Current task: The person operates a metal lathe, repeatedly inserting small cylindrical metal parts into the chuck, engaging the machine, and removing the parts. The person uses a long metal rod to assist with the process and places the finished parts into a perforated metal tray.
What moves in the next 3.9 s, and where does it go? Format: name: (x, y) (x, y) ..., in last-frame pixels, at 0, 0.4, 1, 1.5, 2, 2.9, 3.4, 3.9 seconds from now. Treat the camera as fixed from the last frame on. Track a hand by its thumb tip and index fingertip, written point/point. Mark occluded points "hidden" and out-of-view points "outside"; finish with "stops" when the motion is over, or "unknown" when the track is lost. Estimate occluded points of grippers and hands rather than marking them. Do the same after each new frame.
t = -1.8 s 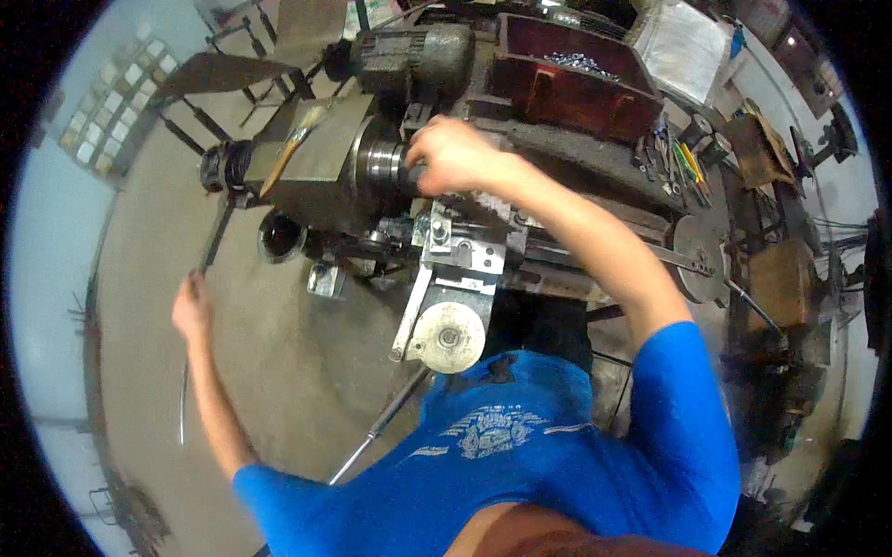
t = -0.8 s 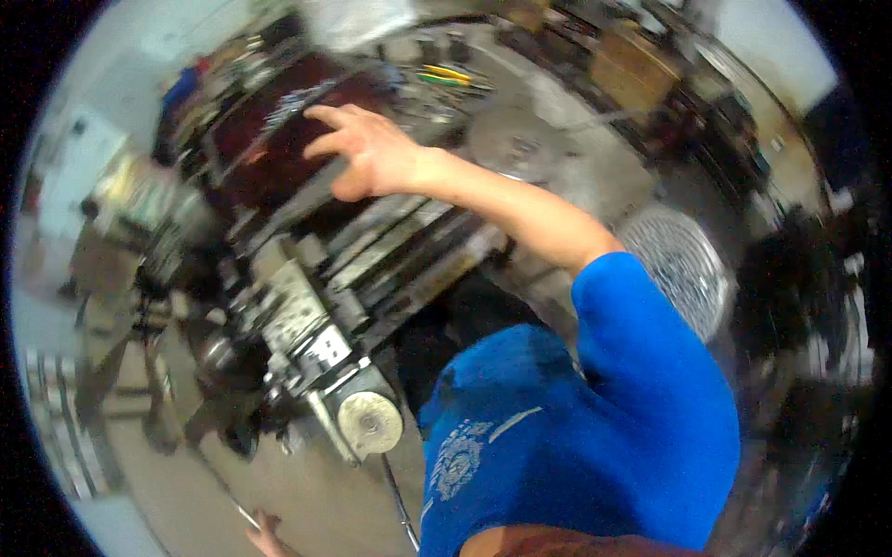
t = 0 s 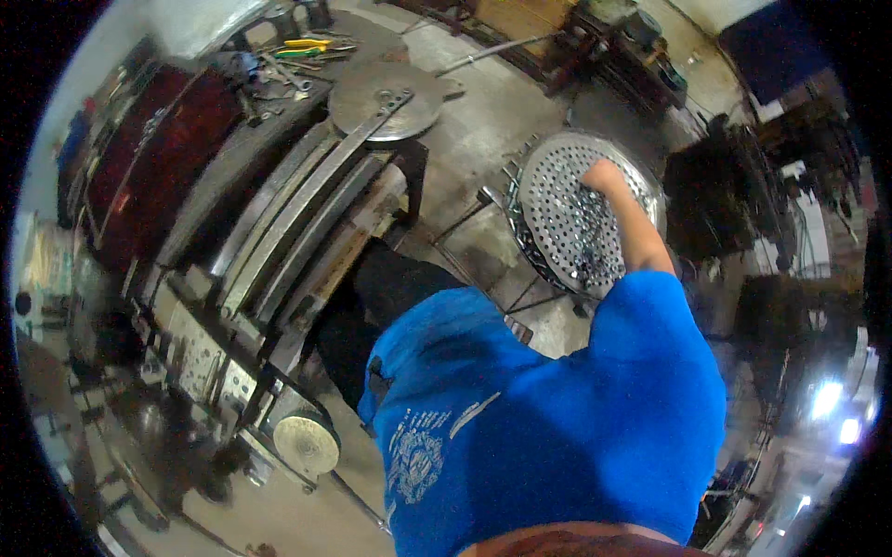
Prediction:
long steel chuck lever: (223, 545) (222, 544) outside outside outside outside stops
steel feed lever on large disc: (491, 52) (491, 52) (491, 52) (491, 52) (491, 52) (491, 52) (493, 53) (527, 119)
lathe carriage with tool posts: (202, 355) (202, 355) (202, 355) (202, 355) (202, 355) (202, 355) (234, 338) (212, 364)
small cylindrical metal part: hidden (504, 137) (158, 387) (163, 380) (156, 385) (167, 382) stops
left hand: (244, 528)/(249, 529) (249, 550)/(255, 549) outside outside outside (258, 474)/(254, 473) (312, 501)/(300, 496) (379, 478)/(371, 471)
right hand: (591, 178)/(599, 172) (511, 147)/(500, 132) (174, 395)/(162, 386) (176, 390)/(170, 378) (163, 396)/(157, 378) (369, 135)/(354, 123) (499, 65)/(487, 47) (520, 125)/(522, 104)

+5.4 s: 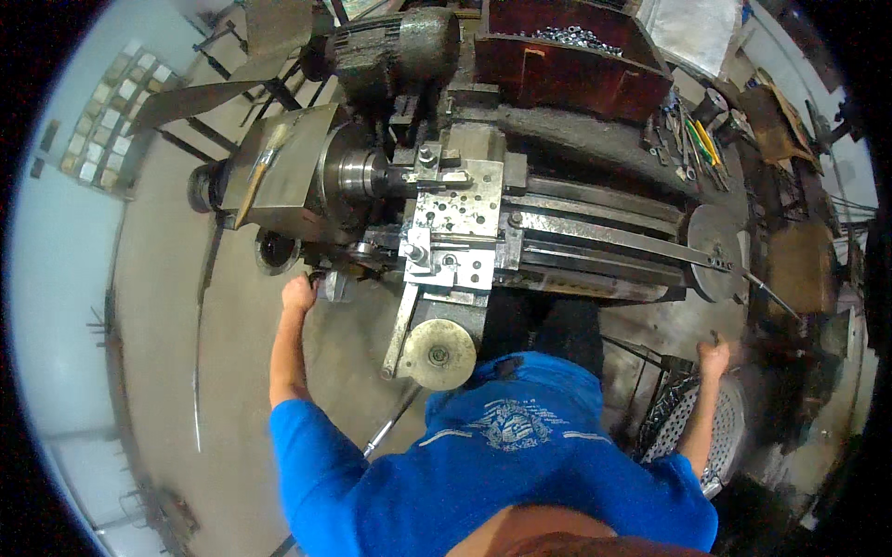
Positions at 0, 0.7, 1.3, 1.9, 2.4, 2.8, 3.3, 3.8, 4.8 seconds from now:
long steel chuck lever: (201, 313) (201, 313) (233, 317) (229, 283) (229, 283) (229, 283) (229, 283) (237, 336) (234, 343)
small cylindrical metal part: hidden hidden hidden hidden (691, 433) (662, 372) (508, 166) (397, 167) (384, 166)
left hand: (318, 282)/(305, 284) (292, 283)/(287, 274) (253, 356)/(240, 365) (282, 302)/(272, 277) (358, 265)/(366, 234) (321, 298)/(325, 267) (246, 331)/(241, 313) (232, 369)/(231, 361) (248, 366)/(238, 360)
right hand: (703, 346)/(716, 331) (565, 181)/(548, 140) (400, 173)/(402, 160) (674, 196)/(674, 152) (689, 438)/(693, 436) (691, 426)/(695, 430) (535, 227)/(502, 186) (400, 193)/(402, 175) (391, 175)/(391, 164)

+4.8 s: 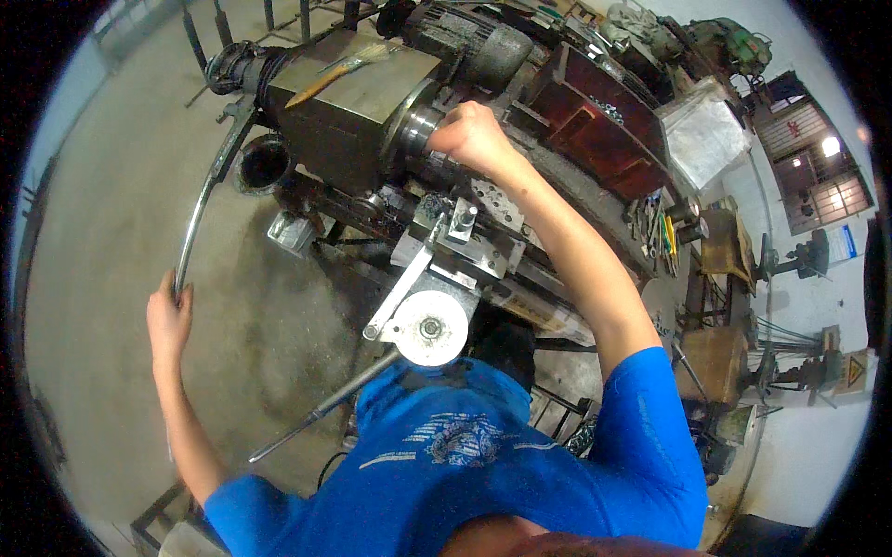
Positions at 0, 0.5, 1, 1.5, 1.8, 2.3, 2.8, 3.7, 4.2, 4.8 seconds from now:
long steel chuck lever: (187, 251) (134, 221) (165, 198) stops
steel feed lever on large disc: (690, 369) (690, 369) (690, 369) (687, 366) (677, 379) (649, 398) (670, 388) (692, 370) stops
lathe carriage with tool posts: (485, 212) (485, 212) (485, 212) (449, 210) (441, 206) (465, 204) (455, 206) (487, 209) stops
small cylindrical metal part: (436, 136) (442, 133) (455, 152) stops
left hand: (187, 286)/(177, 276) (121, 239)/(119, 236) (280, 231)/(272, 220) (255, 279)/(253, 265) (263, 317)/(258, 303) (230, 333)/(226, 325) (225, 322)/(222, 312) (277, 228)/(265, 234) (289, 217)/(279, 232) (214, 179)/(204, 175)
right hand: (444, 147)/(448, 138) (445, 134)/(452, 126) (649, 289)/(650, 277) (675, 365)/(682, 352) (666, 369)/(673, 361) (637, 398)/(650, 391) (660, 377)/(671, 370) (624, 384)/(629, 375) (626, 376)/(631, 361) (523, 184)/(518, 153)

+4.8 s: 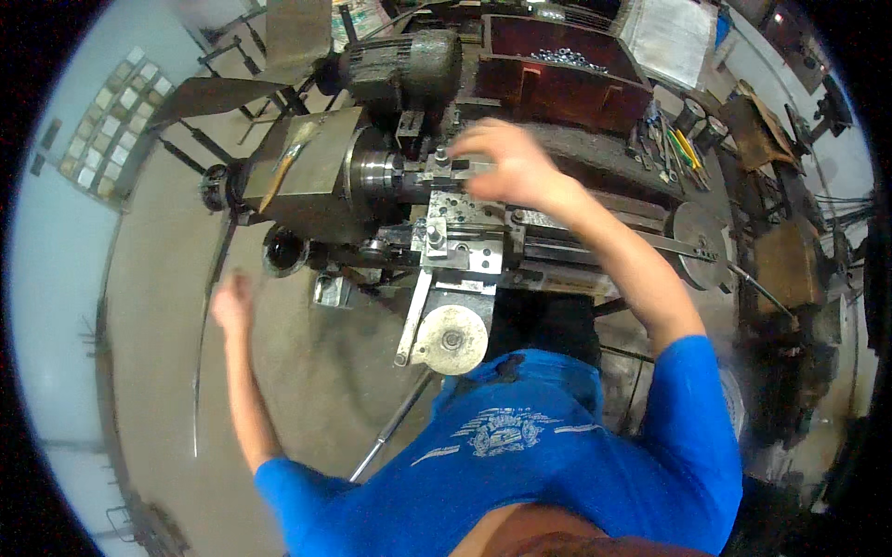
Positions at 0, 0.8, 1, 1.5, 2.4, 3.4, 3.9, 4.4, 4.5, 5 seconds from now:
long steel chuck lever: (206, 306) (241, 315) (238, 302) (246, 248) (237, 302) (232, 364) (232, 364) (232, 364) (230, 359) (232, 338)
small cylindrical metal part: (417, 177) (490, 101) hidden hidden hidden hidden hidden hidden hidden hidden
small cylindrical metal part: hidden hidden hidden hidden (711, 391) (524, 248) (422, 219) (406, 170) (404, 172) (414, 176)
left hand: (244, 278)/(236, 277) (259, 368)/(243, 372) (248, 328)/(239, 324) (259, 294)/(259, 295) (246, 312)/(237, 315) (526, 249)/(525, 263) (421, 219)/(424, 239) (238, 357)/(226, 343) (251, 364)/(239, 356) (244, 359)/(238, 359)
right hand: (477, 180)/(459, 153) (495, 115)/(490, 105) (571, 76)/(559, 38) (736, 383)/(741, 378) (707, 393)/(712, 389) (543, 304)/(529, 271) (459, 260)/(446, 241) (428, 185)/(413, 179) (429, 184)/(412, 179) (430, 189)/(420, 183)

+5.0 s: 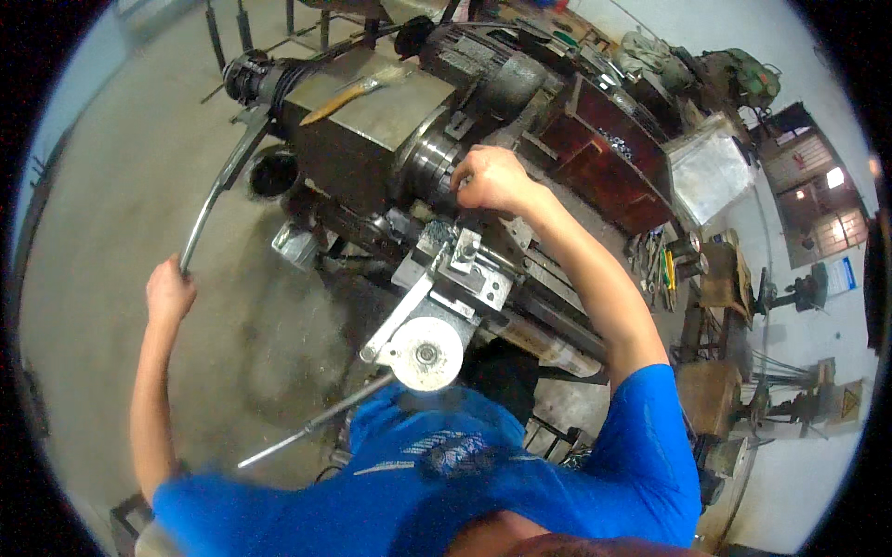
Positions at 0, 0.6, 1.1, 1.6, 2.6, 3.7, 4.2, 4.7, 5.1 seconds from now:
long steel chuck lever: (191, 244) (178, 184) (166, 195) (166, 195) (166, 195) (166, 195) (166, 195) (153, 222) (196, 232)
steel feed lever on large disc: (685, 408) (685, 408) (685, 408) (676, 398) (637, 432) (687, 395) stops
steel cross-slide lever on pale disc: (315, 422) (315, 422) (315, 422) (315, 422) (334, 400) (340, 411) stops
lathe carriage with tool posts: (485, 248) (485, 248) (485, 248) (453, 228) (496, 243) stops
small switch handle: hidden hidden (275, 221) (281, 230) (281, 230) (287, 226) (289, 233) (303, 238) hidden
small cylindrical metal part: (461, 178) (464, 180) (464, 180) (464, 180) (464, 180) (464, 180) (464, 180) (445, 165) (495, 151)
left hand: (183, 271)/(176, 267) (183, 197)/(179, 180) (269, 229)/(269, 221) (270, 312)/(268, 293) (347, 398)/(351, 393) (284, 236)/(273, 226) (281, 240)/(273, 231) (139, 237)/(131, 251) (194, 288)/(174, 293)
right hand: (469, 198)/(459, 187) (495, 199)/(485, 173) (656, 361)/(662, 348) (661, 395)/(666, 386) (622, 435)/(636, 431) (615, 412)/(626, 402) (654, 357)/(661, 344) (448, 187)/(449, 173) (492, 176)/(495, 165)

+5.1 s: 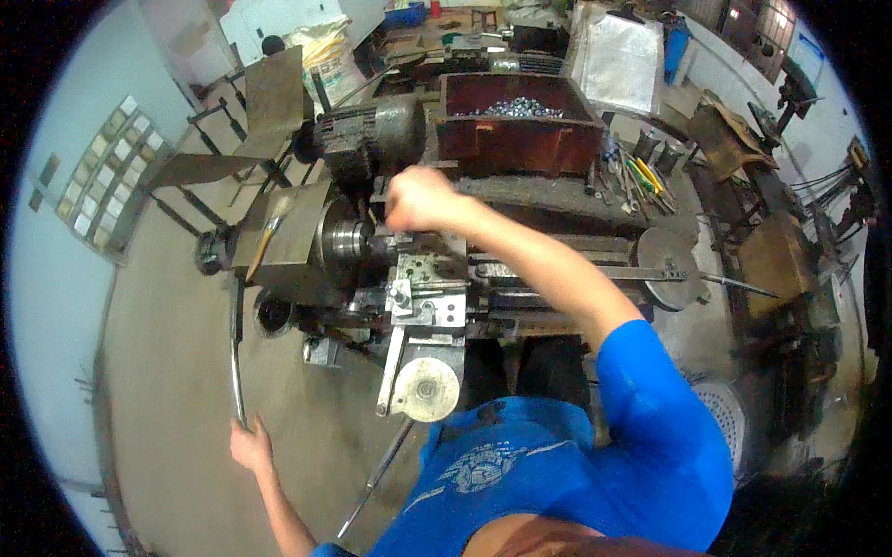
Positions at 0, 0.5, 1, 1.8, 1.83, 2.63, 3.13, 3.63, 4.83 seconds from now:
small cylindrical metal part: hidden hidden hidden (697, 392) (692, 377) (511, 288) (461, 257) (380, 234) (385, 239)
left hand: (254, 414)/(241, 424) (291, 350)/(280, 326) (377, 294)/(375, 264) (356, 340)/(358, 314) (370, 337)/(374, 313) (508, 284)/(512, 257) (432, 263)/(447, 246) (228, 391)/(218, 379) (240, 361)/(234, 357)
right hand: (401, 223)/(403, 211) (639, 193)/(636, 163) (690, 449)/(695, 447) (692, 406)/(693, 393) (688, 401)/(691, 385) (532, 337)/(515, 302) (495, 295)/(469, 268) (400, 250)/(389, 243) (431, 240)/(413, 222)

